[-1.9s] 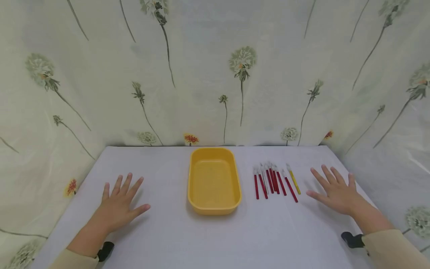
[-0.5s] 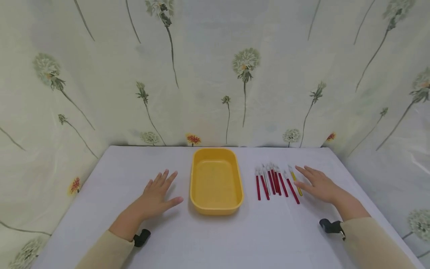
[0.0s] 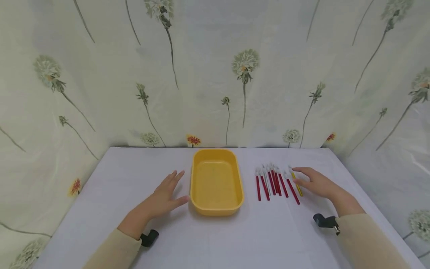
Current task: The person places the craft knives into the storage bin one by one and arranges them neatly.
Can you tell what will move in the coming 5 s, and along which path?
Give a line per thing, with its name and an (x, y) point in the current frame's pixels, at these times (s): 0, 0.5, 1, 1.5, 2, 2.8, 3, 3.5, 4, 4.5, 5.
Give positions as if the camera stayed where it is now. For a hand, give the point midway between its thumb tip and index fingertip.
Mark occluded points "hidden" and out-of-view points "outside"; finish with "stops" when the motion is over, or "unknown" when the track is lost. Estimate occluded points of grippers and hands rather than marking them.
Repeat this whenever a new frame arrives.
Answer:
yellow craft knife: (296, 180) (296, 180) (296, 180) (296, 181) (296, 181) (298, 180) (299, 181) (299, 178) (291, 175) (277, 172) (261, 170)
left hand: (196, 182) (200, 181) (206, 184) (207, 187) stops
right hand: (298, 174) (298, 172) (297, 173) (296, 176) (296, 177) (298, 176) (299, 176) (299, 173) (292, 170) (279, 168) (263, 165)

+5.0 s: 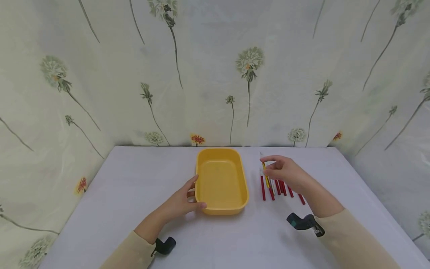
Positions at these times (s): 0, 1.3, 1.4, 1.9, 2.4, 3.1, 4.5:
yellow craft knife: (265, 170) (222, 170) (218, 171) (208, 179) (207, 182) stops
right hand: (267, 165) (227, 167) (224, 168) (214, 174) (213, 176) (212, 177) (220, 167)

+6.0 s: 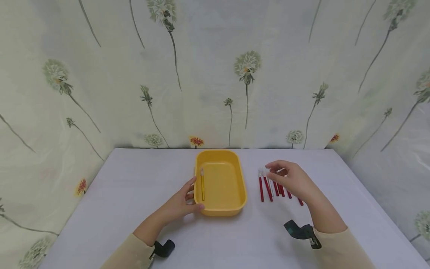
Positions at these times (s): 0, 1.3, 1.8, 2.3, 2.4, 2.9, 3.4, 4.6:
right hand: (272, 170) (299, 183) (299, 186) (298, 186) (298, 186) (298, 185) (298, 184) (294, 177)

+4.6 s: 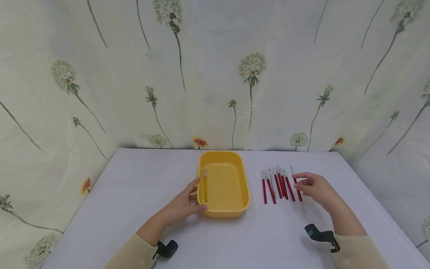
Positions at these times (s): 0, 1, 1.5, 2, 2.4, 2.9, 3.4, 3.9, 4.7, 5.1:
red craft knife: (296, 184) (272, 175) (257, 173) (244, 171) (232, 171) (220, 173) (214, 177) (212, 181) stops
right hand: (298, 179) (274, 172) (260, 168) (248, 167) (237, 167) (226, 170) (220, 174) (218, 177) stops

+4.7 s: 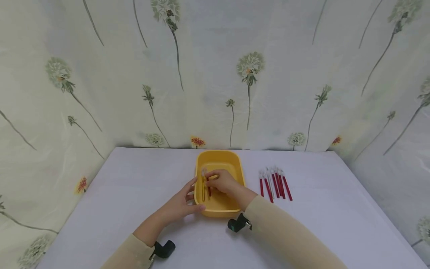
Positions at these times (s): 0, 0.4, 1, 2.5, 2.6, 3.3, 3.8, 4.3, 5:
right hand: (214, 178) (213, 179) (213, 179) (220, 172) (222, 172) (239, 170) (255, 171) (271, 172) (285, 175)

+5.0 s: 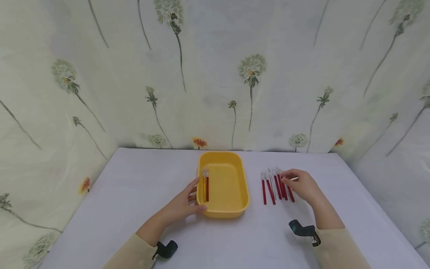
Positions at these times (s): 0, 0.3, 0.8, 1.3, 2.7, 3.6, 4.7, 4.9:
red craft knife: (289, 188) (289, 188) (289, 187) (289, 187) (293, 184) (286, 178) (261, 171) (253, 171)
right hand: (287, 176) (291, 178) (293, 182) (293, 183) (296, 180) (289, 172) (265, 165) (258, 166)

